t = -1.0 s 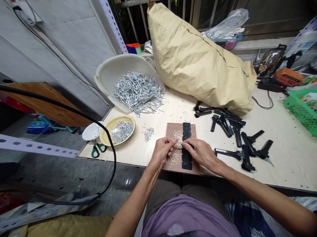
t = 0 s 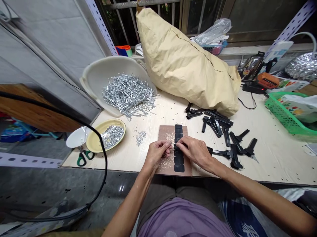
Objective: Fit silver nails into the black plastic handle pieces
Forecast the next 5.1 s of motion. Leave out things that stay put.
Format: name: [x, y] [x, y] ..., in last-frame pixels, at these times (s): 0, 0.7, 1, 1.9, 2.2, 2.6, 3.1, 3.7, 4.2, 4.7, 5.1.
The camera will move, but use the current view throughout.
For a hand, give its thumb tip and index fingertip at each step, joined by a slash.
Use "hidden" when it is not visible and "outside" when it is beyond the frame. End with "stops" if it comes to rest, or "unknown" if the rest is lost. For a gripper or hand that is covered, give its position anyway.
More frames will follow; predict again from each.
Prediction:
black plastic handle piece with nail: [194, 149] [191, 148] [193, 147] [201, 132] [200, 138] [201, 131] [202, 144] [206, 148] [208, 143] [211, 161] [215, 151]
left hand: [172, 142]/[172, 146] [171, 140]/[168, 140] [171, 139]/[171, 141] [164, 142]/[161, 136] [164, 142]/[161, 137] [164, 142]/[161, 137] [164, 142]/[161, 138] [162, 140]/[156, 135] [156, 141]/[154, 137] [155, 144]/[155, 140] [154, 143]/[155, 140]
right hand: [179, 144]/[180, 146] [177, 145]/[175, 142] [182, 143]/[180, 143] [189, 135]/[188, 137] [189, 137]/[188, 139] [190, 134]/[190, 137] [188, 142]/[189, 144] [191, 139]/[191, 142] [194, 137]/[193, 139] [205, 156]/[203, 156] [193, 113]/[184, 108]

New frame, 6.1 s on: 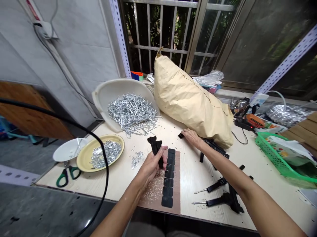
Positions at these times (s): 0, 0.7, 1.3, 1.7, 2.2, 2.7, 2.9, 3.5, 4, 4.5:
bunch of black plastic handle pieces: [157, 149] [170, 150] [174, 153] [160, 152] [134, 161] [134, 156] [142, 154] [145, 154] [148, 155] [150, 156]
silver nail: hidden hidden hidden hidden hidden [157, 131] [150, 135] hidden hidden hidden
silver nail: hidden hidden hidden hidden hidden hidden hidden [169, 136] [151, 136] [143, 143]
left hand: [164, 146]/[167, 146] [184, 151]/[181, 151] [187, 156]/[185, 153] [172, 160]/[170, 154] [143, 168]/[141, 165] [143, 161]/[142, 159] [150, 159]/[148, 158] unknown
right hand: [185, 133]/[182, 134] [194, 155]/[194, 149] [217, 156]/[219, 158] [169, 167]/[163, 159] unknown

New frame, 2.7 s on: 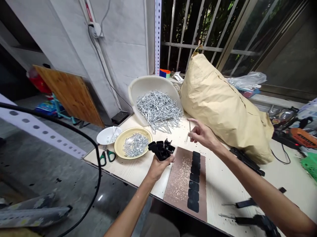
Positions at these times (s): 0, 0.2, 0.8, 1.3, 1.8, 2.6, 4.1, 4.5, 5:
bunch of black plastic handle pieces: [161, 150] [170, 150] [173, 151] [176, 152] [177, 153] [161, 141] [164, 142] [168, 144] [169, 149]
silver nail: hidden hidden [195, 137] [187, 135] [179, 141] hidden hidden hidden hidden
silver nail: hidden hidden hidden hidden hidden [179, 124] [180, 133] [181, 139] hidden
right hand: [190, 134]/[188, 120] [190, 132]/[191, 121] [198, 137]/[202, 142] [198, 132]/[195, 133] [180, 145]/[177, 140] [182, 125]/[181, 126] [188, 128]/[186, 130] [184, 130]/[179, 120] [170, 127]/[168, 128]

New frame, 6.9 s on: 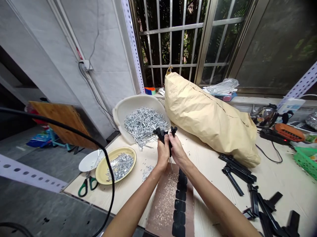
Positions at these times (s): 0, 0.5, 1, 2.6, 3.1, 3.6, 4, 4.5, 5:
bunch of black plastic handle pieces: [165, 137] [174, 137] [178, 132] [178, 147] stops
black plastic handle piece with nail: hidden hidden hidden [201, 191] [194, 186] [187, 188] [178, 188] [183, 185] [187, 185]
left hand: [170, 137]/[170, 133] [179, 145]/[173, 134] [178, 137]/[180, 130] [202, 184]/[216, 178] [145, 187]/[146, 185] [145, 182]/[146, 185] [154, 180]/[154, 180] [158, 174]/[157, 174] [162, 174]/[161, 171]
right hand: [171, 134]/[168, 132] [173, 135]/[173, 133] [176, 136]/[184, 124] [188, 166]/[185, 162] [186, 175]/[184, 176] [177, 184]/[173, 182] [166, 186]/[161, 180] [171, 183]/[168, 178] [173, 182]/[171, 179]

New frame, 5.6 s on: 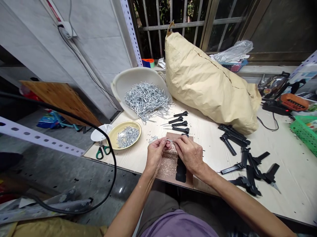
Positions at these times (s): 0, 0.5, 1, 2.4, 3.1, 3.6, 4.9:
black plastic handle piece with nail: [188, 147] [189, 150] [188, 155] [213, 137] [216, 143] [229, 155] [229, 155]
black plastic handle piece with nail: [181, 130] [181, 130] [181, 130] [181, 130] [181, 130] [182, 129] [184, 138]
left hand: [168, 140]/[169, 139] [167, 142]/[168, 141] [168, 143]/[169, 143] [171, 143]/[166, 136] [172, 143]/[166, 136] [151, 143]/[153, 141] [162, 137]/[162, 136]
right hand: [176, 143]/[176, 144] [175, 145]/[175, 145] [175, 145]/[175, 146] [192, 143]/[193, 144] [201, 148]/[200, 149] [182, 128]/[184, 128] [173, 137]/[172, 136]

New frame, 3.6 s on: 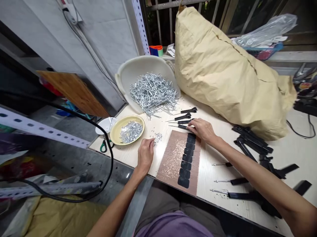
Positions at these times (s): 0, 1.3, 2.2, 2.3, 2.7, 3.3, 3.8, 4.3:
black plastic handle piece with nail: [188, 128] [190, 140] [198, 145] [197, 145] [197, 147] [212, 144] [214, 157] [211, 157]
left hand: [153, 142]/[155, 139] [165, 137]/[166, 135] [171, 142]/[169, 145] [171, 142]/[169, 144] [173, 142]/[173, 144] [172, 142]/[172, 135] [174, 150]/[174, 144] [174, 150]/[174, 144]
right hand: [189, 127]/[191, 126] [177, 138]/[176, 136] [183, 144]/[182, 146] [182, 145]/[182, 146] [181, 144]/[181, 144] [196, 140]/[195, 141] [199, 159]/[199, 160] [199, 156]/[199, 159]

